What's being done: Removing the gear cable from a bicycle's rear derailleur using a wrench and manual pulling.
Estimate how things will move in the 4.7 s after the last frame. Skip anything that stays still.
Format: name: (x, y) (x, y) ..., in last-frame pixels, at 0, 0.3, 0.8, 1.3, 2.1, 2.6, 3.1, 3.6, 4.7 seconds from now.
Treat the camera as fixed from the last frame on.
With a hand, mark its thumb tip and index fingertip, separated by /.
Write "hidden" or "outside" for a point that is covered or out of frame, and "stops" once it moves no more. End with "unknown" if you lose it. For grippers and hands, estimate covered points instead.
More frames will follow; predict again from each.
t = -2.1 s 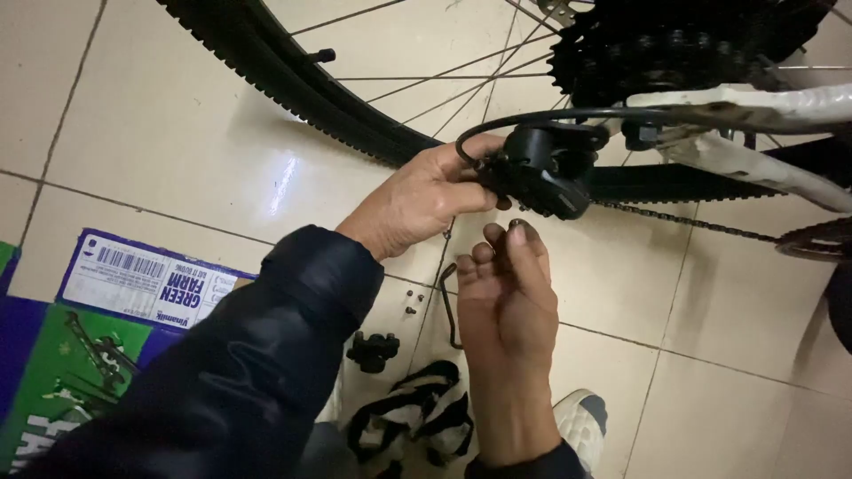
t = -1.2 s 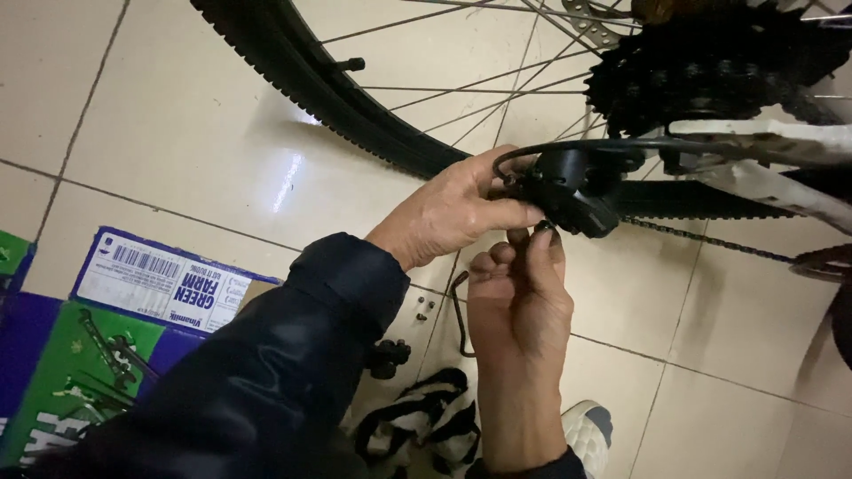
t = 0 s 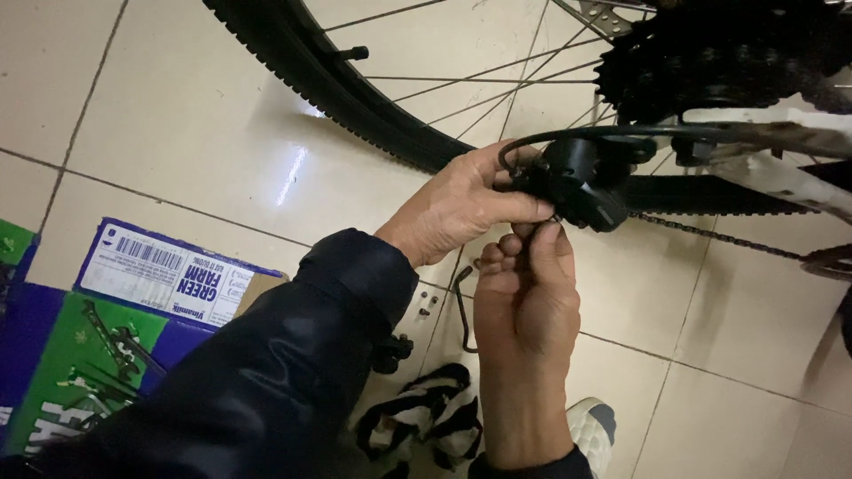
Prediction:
left hand: (550, 223)/(553, 175) (550, 221)/(552, 176) (547, 214)/(556, 175) (548, 213)/(554, 176) (549, 213)/(549, 180) (546, 213)/(546, 182) (545, 214)/(547, 180) (546, 214)/(549, 179) (537, 205)/(543, 190)

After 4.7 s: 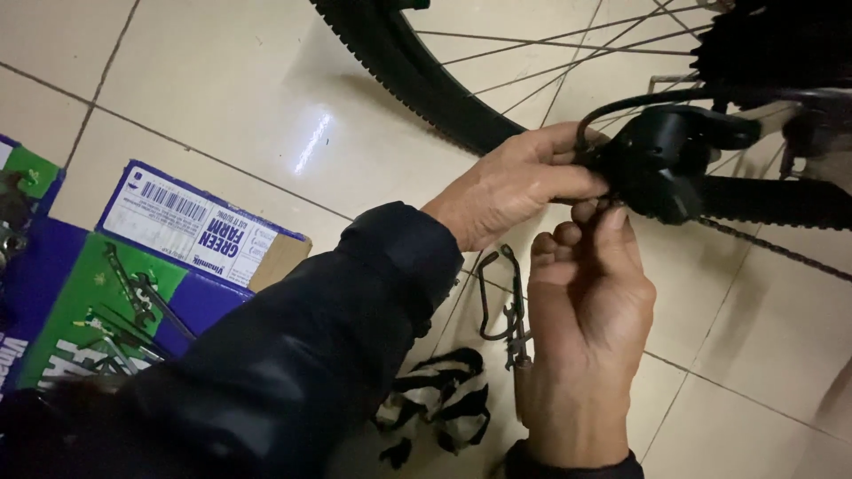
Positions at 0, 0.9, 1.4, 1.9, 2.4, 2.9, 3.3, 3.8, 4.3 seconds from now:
left hand: (607, 188)/(615, 172) (618, 193)/(615, 176) (612, 199)/(616, 178) (612, 195)/(620, 169) (614, 197)/(627, 171) (617, 194)/(619, 183) (616, 196)/(605, 191) (621, 193)/(617, 191) (618, 194)/(616, 192)
right hand: (616, 211)/(606, 201) (611, 207)/(605, 200) (613, 213)/(605, 204) (613, 210)/(608, 205) (623, 219)/(643, 194) (632, 216)/(638, 194) (630, 220)/(634, 211) (633, 225)/(636, 211) (626, 232)/(634, 221)

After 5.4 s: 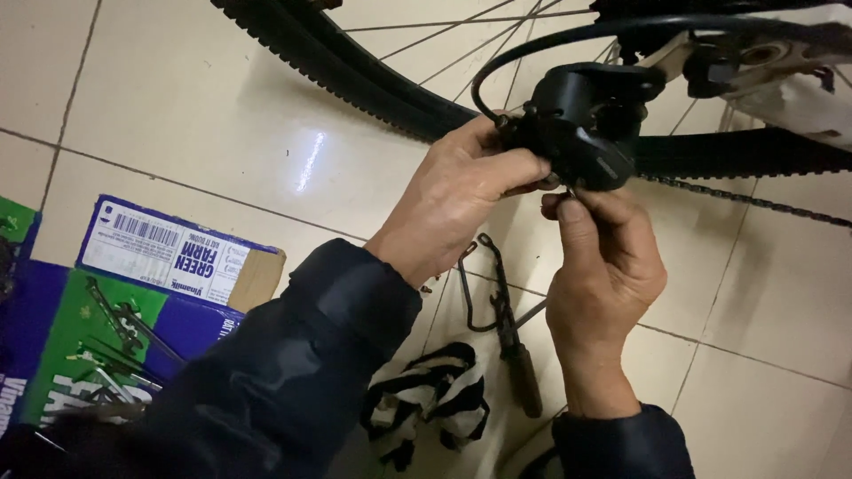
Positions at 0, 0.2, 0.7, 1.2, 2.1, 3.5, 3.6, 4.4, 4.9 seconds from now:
left hand: (545, 163)/(545, 152) (548, 163)/(547, 147) (544, 165)/(549, 140) (544, 164)/(555, 126) (540, 167)/(549, 130) (538, 176)/(543, 156) (541, 177)/(549, 155) (545, 177)/(559, 159) (542, 155)/(553, 167)

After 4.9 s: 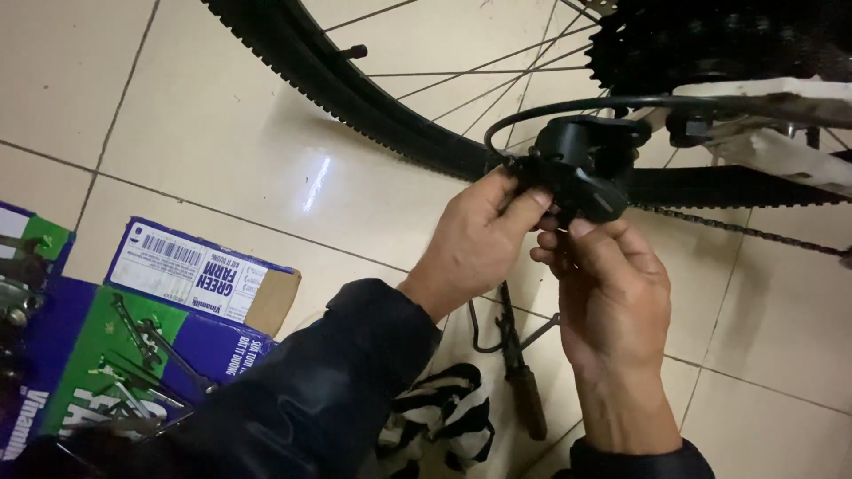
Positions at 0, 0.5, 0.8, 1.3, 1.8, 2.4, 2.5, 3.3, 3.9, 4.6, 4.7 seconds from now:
left hand: (544, 189)/(554, 198) (547, 190)/(557, 195) (546, 195)/(548, 206) (543, 198)/(549, 198) (547, 203)/(550, 212) (540, 195)/(536, 200) (541, 197)/(538, 205) (544, 200)/(545, 202) (543, 196)/(535, 206) (543, 198)/(549, 206) (545, 196)/(541, 211)

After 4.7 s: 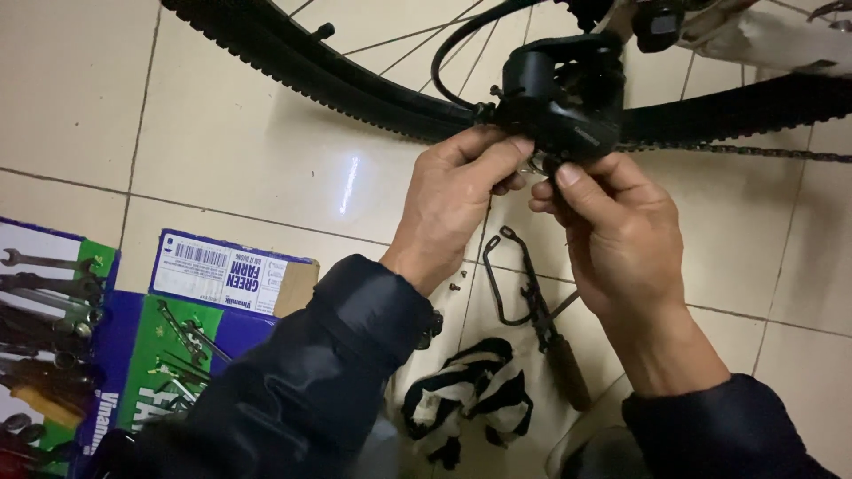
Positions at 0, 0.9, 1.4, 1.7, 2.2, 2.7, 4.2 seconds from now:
black rear derailleur: (562, 97) (561, 98) (561, 97) (561, 96) (560, 99) (560, 109) (560, 119)
left hand: (528, 142)/(526, 158) (534, 156)/(540, 153) (539, 157)/(538, 160) (528, 150)/(539, 153) (532, 148)/(527, 158) (526, 148)/(535, 158) (536, 153)/(538, 161)
right hand: (563, 171)/(562, 169) (570, 170)/(571, 174) (572, 170)/(574, 180) (573, 171)/(570, 171) (569, 172)/(565, 169) (568, 171)/(566, 176) (573, 169)/(582, 177)

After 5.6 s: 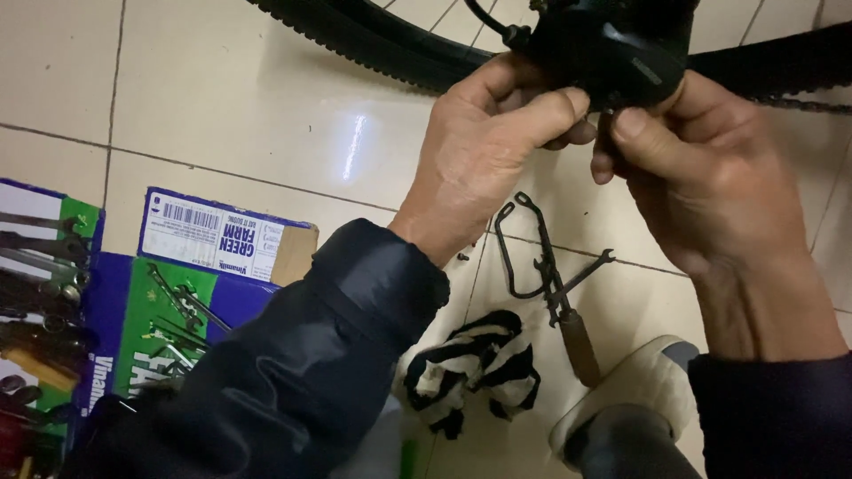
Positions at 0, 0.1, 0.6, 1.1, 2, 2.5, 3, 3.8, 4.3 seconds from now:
black rear derailleur: (610, 43) (610, 44) (615, 43) (612, 45) (612, 24) (617, 19) (618, 17) (613, 18) (611, 16)
right hand: (616, 125)/(612, 109) (613, 121)/(609, 100) (600, 119)/(591, 105) (591, 135)/(613, 129) (591, 115)/(590, 91) (598, 116)/(595, 112) (588, 105)/(583, 88) (593, 110)/(598, 78) (582, 104)/(590, 71)

